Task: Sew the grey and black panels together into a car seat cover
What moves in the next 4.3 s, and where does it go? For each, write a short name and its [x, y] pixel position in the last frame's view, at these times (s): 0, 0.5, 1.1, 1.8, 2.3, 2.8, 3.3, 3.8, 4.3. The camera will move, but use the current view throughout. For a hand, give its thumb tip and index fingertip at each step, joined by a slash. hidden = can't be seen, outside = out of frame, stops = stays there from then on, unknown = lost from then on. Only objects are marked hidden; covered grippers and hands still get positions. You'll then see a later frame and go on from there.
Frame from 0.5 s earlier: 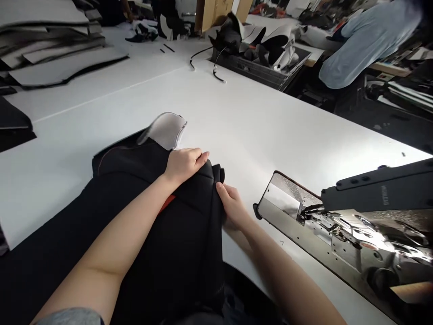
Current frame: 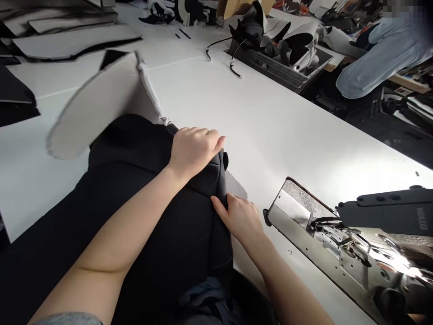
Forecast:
black seat cover panel with orange stripe: [156, 230] [155, 232] [151, 224] [150, 222] [157, 220] [162, 218] [154, 223] [155, 223] [162, 230]
left hand: [222, 138]/[207, 150] [218, 143]/[205, 153] [198, 127]/[187, 137] [190, 116]/[180, 130] [195, 122]/[183, 135] [198, 124]/[186, 135] [202, 114]/[189, 127] [209, 120]/[200, 115] [213, 141]/[207, 136]
right hand: [216, 199]/[227, 213] [223, 200]/[228, 218] [223, 234]/[236, 256] [216, 218]/[217, 222] [222, 221]/[220, 224] [221, 222]/[219, 226] [201, 224]/[221, 232] [213, 226]/[217, 237] [225, 235]/[211, 243]

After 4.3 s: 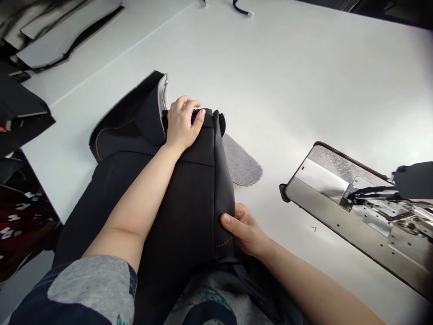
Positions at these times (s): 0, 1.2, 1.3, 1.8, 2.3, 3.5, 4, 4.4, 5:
black seat cover panel with orange stripe: [159, 212] [163, 224] [163, 220] [162, 225] [158, 228] [152, 234] [160, 184] [160, 182] [163, 226]
left hand: [206, 112]/[202, 108] [238, 128]/[235, 106] [233, 125]/[231, 106] [232, 125]/[233, 105] [225, 122]/[226, 103] [180, 167]/[188, 159] [152, 178]/[156, 163] unknown
right hand: [222, 216]/[211, 222] [223, 201]/[217, 207] [224, 204]/[216, 208] [221, 193]/[238, 204] [229, 188]/[235, 204] [213, 223]/[201, 193] [231, 200]/[226, 160] [240, 188]/[235, 161] [250, 149]/[191, 130]

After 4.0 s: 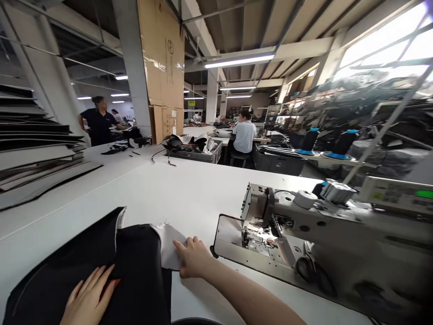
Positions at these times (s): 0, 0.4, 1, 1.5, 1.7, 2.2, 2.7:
black seat cover panel with orange stripe: [118, 289] [122, 279] [121, 322] [153, 256] [163, 246] [149, 258] [90, 323]
right hand: [181, 276]/[174, 242] [184, 258]/[179, 241] [169, 223]/[150, 222] [224, 269]/[213, 260] [222, 270]/[209, 257] [222, 265]/[212, 253] [224, 272]/[214, 262]

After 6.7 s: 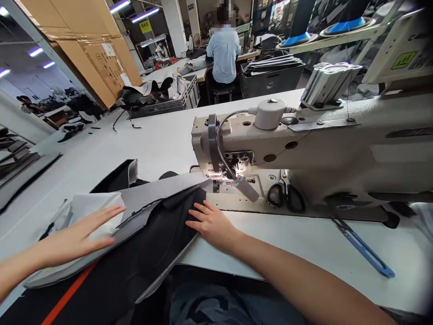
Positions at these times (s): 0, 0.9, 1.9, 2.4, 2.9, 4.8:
black seat cover panel with orange stripe: [125, 266] [156, 253] [169, 250] [169, 250] [169, 253] [158, 282]
grey panel with white lining: [112, 221] [124, 214] [139, 209] [138, 210] [136, 212] [156, 211]
left hand: [113, 229]/[122, 206] [192, 212]/[203, 195] [210, 209]/[218, 192] [211, 207]/[218, 191] [210, 211]/[217, 197] [194, 189]/[186, 194]
right hand: [196, 227]/[188, 224] [204, 233]/[199, 231] [215, 227]/[213, 228] [217, 222]/[214, 224] [215, 226]/[212, 226] [217, 228]/[206, 220]

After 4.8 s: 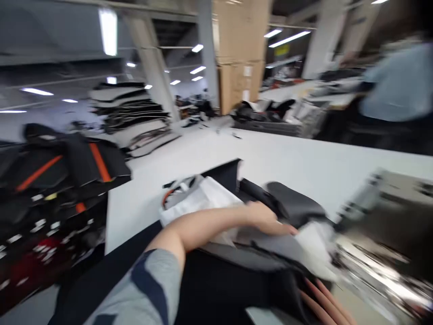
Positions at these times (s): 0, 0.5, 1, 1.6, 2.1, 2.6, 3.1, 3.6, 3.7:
black seat cover panel with orange stripe: [206, 284] [204, 274] [202, 266] [232, 220] [243, 222] [243, 218] [245, 224] [250, 220] [252, 221]
grey panel with white lining: [233, 221] [220, 214] [227, 193] [219, 255] [229, 266] [232, 265] [240, 268] [236, 236] [242, 223]
left hand: [296, 237]/[273, 230] [246, 263]/[276, 261] [251, 212]/[266, 206] [286, 310]/[324, 297] [291, 287]/[316, 274] [302, 287]/[319, 270] [293, 296]/[312, 266] [274, 255]/[296, 265] [275, 239]/[296, 251]

